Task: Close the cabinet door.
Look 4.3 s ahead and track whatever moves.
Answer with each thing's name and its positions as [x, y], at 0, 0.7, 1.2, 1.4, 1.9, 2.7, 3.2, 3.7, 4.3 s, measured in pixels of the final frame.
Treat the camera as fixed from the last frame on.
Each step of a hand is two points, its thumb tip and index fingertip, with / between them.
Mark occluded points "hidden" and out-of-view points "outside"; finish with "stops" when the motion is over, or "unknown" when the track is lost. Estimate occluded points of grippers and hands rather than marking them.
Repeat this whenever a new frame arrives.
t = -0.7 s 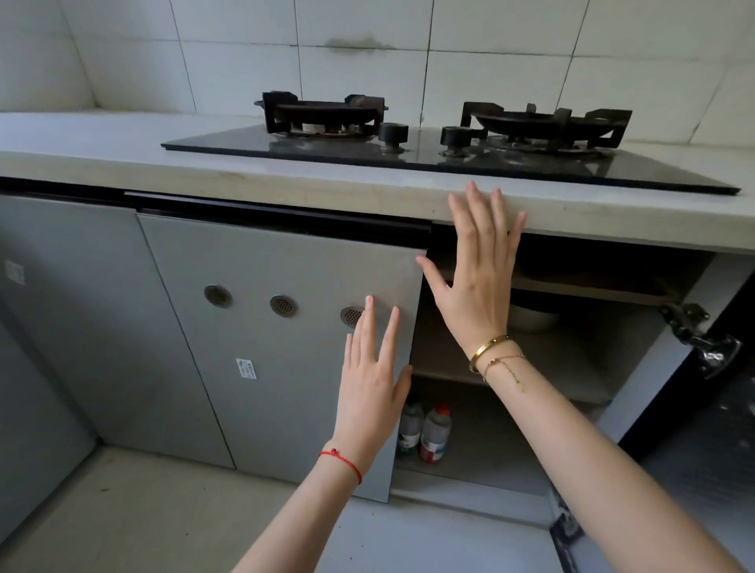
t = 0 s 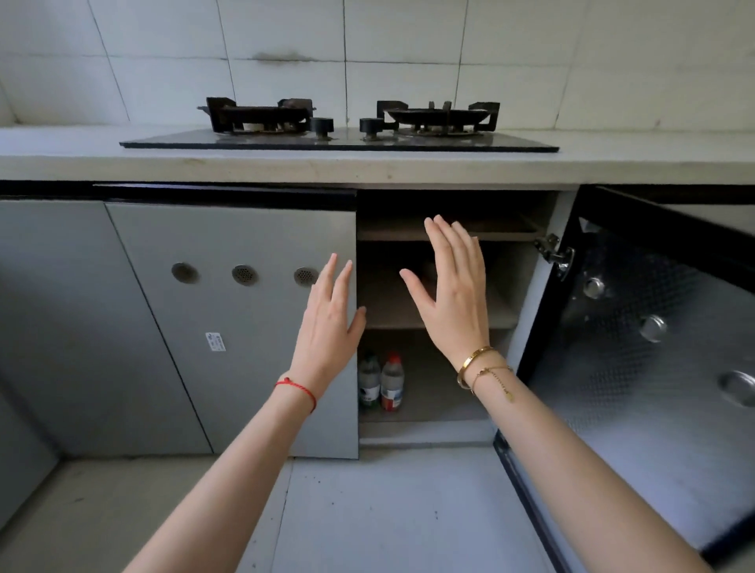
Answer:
gray cabinet door with black trim: [655, 390] [655, 390] [625, 423] [615, 427] [550, 425] [465, 344] [466, 316] stops
left hand: [360, 307]/[348, 261] [695, 296]/[722, 238] outside outside [577, 382]/[580, 321] [358, 323]/[352, 286] [332, 297]/[322, 259] [314, 294]/[305, 256] [291, 332]/[276, 284]
right hand: [408, 265]/[433, 222] [692, 356]/[748, 313] outside outside [615, 441]/[652, 376] [381, 296]/[384, 255] [362, 284]/[372, 236] [358, 275]/[371, 229] [349, 308]/[361, 262]

